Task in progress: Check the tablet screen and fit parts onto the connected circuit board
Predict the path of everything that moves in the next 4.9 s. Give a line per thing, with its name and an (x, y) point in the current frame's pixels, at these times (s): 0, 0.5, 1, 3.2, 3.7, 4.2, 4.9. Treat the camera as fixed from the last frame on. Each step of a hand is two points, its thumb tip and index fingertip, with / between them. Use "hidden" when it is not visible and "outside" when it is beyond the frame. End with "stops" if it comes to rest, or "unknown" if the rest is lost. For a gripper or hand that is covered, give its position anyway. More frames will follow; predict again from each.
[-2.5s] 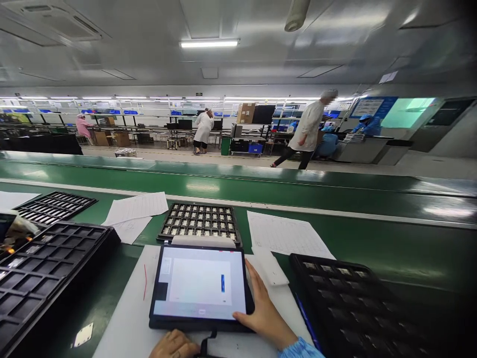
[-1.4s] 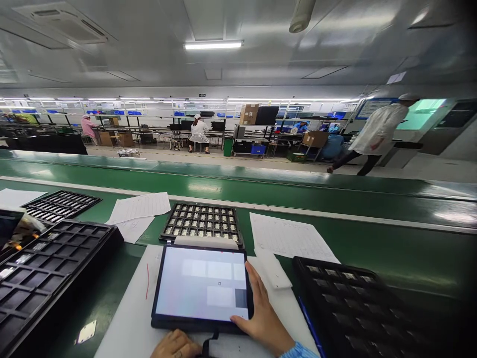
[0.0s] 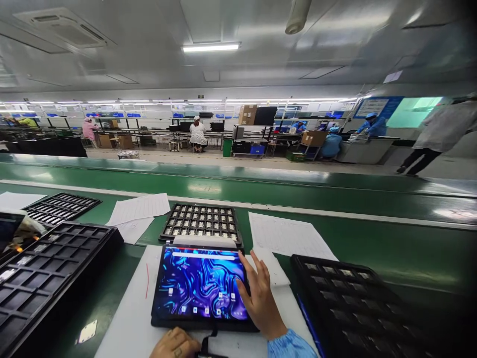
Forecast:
right hand: (240, 279)/(240, 257) (244, 300)/(238, 300) (234, 321)/(218, 313) unknown

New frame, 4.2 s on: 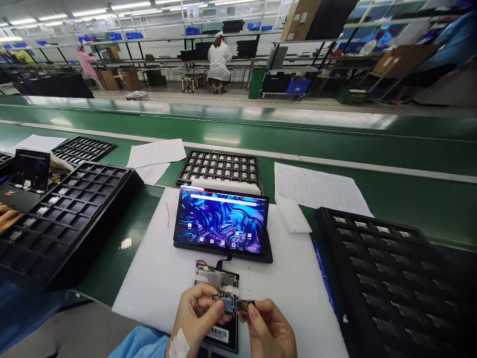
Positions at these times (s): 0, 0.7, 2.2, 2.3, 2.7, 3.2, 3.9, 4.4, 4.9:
small metallic part with flex connector: (244, 306) (241, 303) (237, 303) hidden hidden hidden (243, 284) stops
left hand: (226, 300)/(219, 301) (226, 300)/(218, 303) (225, 305)/(219, 308) (225, 305)/(219, 307) (228, 309)/(223, 314) (227, 322)/(233, 304) (219, 290)/(231, 285) (220, 290)/(232, 284) (222, 289)/(235, 282)
right hand: (249, 304)/(250, 310) (244, 303)/(246, 311) (232, 305)/(233, 307) unknown

